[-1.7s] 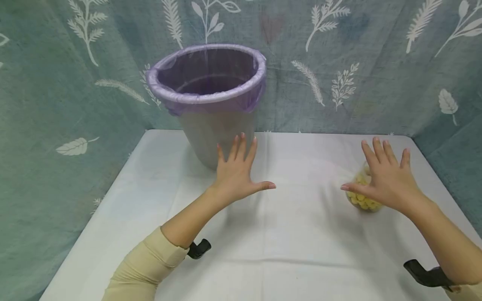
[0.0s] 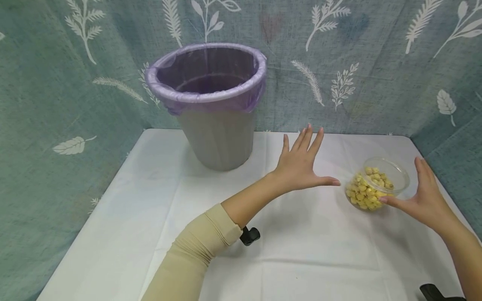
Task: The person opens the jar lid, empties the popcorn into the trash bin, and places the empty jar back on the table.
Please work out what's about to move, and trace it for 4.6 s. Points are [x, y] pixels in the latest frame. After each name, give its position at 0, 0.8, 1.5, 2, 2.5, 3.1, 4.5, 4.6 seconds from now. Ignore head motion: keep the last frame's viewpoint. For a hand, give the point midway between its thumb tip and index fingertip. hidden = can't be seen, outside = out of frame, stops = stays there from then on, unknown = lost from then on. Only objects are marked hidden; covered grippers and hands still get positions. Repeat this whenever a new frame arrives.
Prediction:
clear plastic jar: [375, 185] [378, 185] [370, 184] [359, 183] [349, 185] [349, 176] [320, 170] [317, 172]
clear round jar lid: [385, 175] [386, 175] [380, 175] [368, 176] [358, 176] [352, 168] [297, 159] [294, 161]
yellow popcorn: [368, 190] [371, 190] [365, 189] [355, 189] [345, 190] [345, 180] [324, 173] [320, 175]
left hand: [321, 155] [349, 173] [366, 170] [354, 174] [344, 175] [336, 167] [286, 163] [282, 164]
right hand: [388, 178] [380, 187] [371, 185] [362, 185] [351, 184] [345, 179] [323, 180] [322, 181]

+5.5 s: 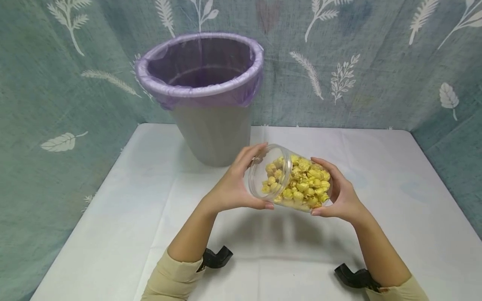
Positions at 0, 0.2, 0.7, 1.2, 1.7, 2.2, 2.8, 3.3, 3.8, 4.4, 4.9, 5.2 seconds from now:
clear plastic jar: [294, 179] [290, 181] [288, 183] [290, 185] [289, 185] [289, 186] [292, 181] [288, 188] [287, 189] [289, 183] [289, 189] [286, 192]
clear round jar lid: [270, 172] [266, 174] [267, 174] [265, 179] [266, 177] [267, 178] [268, 173] [263, 182] [264, 183] [264, 175] [263, 183] [261, 187]
yellow popcorn: [299, 181] [295, 184] [292, 186] [292, 188] [292, 187] [291, 189] [296, 183] [290, 190] [290, 191] [292, 186] [292, 190] [289, 194]
left hand: [261, 175] [260, 176] [258, 176] [254, 180] [256, 179] [257, 179] [260, 175] [251, 184] [251, 184] [253, 174] [250, 187] [249, 188]
right hand: [301, 185] [297, 186] [297, 188] [294, 191] [292, 192] [292, 194] [298, 188] [294, 194] [292, 195] [294, 191] [295, 195] [293, 197]

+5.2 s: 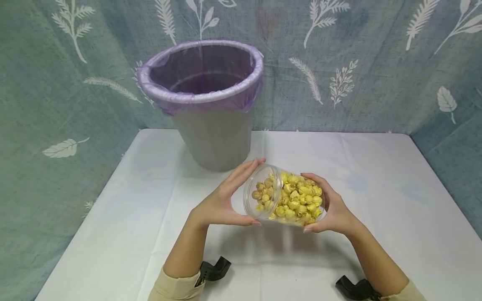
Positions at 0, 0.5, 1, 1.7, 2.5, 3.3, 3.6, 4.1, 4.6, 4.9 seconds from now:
clear round jar lid: [262, 191] [264, 189] [265, 184] [261, 192] [266, 182] [266, 186] [265, 187] [269, 182] [263, 189] [263, 187]
yellow popcorn: [290, 197] [292, 195] [293, 192] [291, 197] [297, 191] [295, 193] [295, 193] [298, 191] [294, 195] [294, 194]
left hand: [250, 192] [252, 190] [253, 183] [251, 193] [257, 184] [253, 189] [256, 189] [254, 185] [254, 192] [253, 187]

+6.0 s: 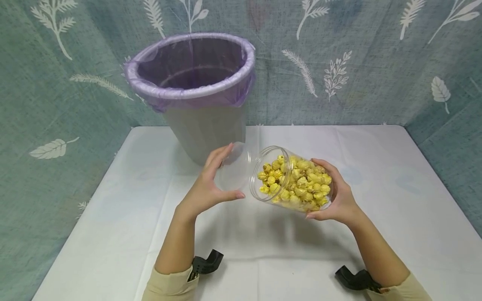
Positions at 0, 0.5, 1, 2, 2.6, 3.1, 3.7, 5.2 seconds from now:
clear plastic jar: [292, 180] [299, 175] [299, 175] [298, 175] [299, 174] [300, 167] [293, 145] [273, 60]
clear round jar lid: [232, 168] [236, 173] [240, 178] [239, 186] stops
yellow popcorn: [297, 182] [302, 179] [303, 178] [301, 179] [303, 177] [304, 170] [298, 148] [279, 67]
left hand: [231, 171] [235, 174] [235, 181] [237, 192] [235, 179] [226, 172] [211, 159] [151, 90]
right hand: [301, 187] [307, 184] [307, 184] [305, 184] [307, 183] [309, 176] [302, 153] [286, 75]

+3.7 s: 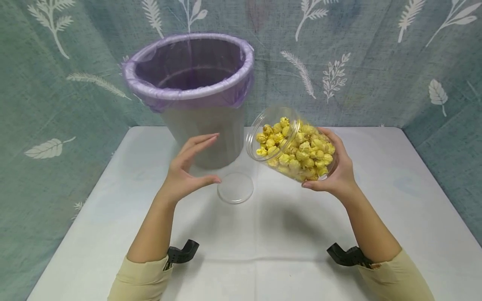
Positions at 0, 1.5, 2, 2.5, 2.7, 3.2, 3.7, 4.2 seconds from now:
clear plastic jar: [291, 146] [272, 62] [258, 48] [251, 45] [248, 42] [239, 40] [235, 40] [231, 41]
yellow popcorn: [296, 150] [277, 69] [262, 55] [256, 50] [254, 48] [248, 45] [243, 45] [237, 50]
left hand: [209, 160] [148, 90] [145, 88] [145, 89] stops
right hand: [300, 154] [284, 77] [265, 62] [262, 56] [259, 54] [255, 48] [250, 38] [247, 32]

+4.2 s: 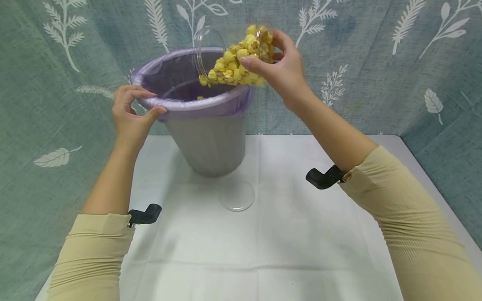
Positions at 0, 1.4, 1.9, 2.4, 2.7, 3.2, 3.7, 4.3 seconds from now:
clear plastic jar: [234, 55] [229, 55] [227, 52] [225, 46] [223, 46] [225, 54] [226, 55] [235, 50]
yellow popcorn: [240, 63] [225, 78] [233, 79] [234, 79] hidden hidden hidden hidden
right hand: [248, 47] [237, 33] [233, 27] [223, 20] [220, 18] [228, 32] [236, 42] [251, 54]

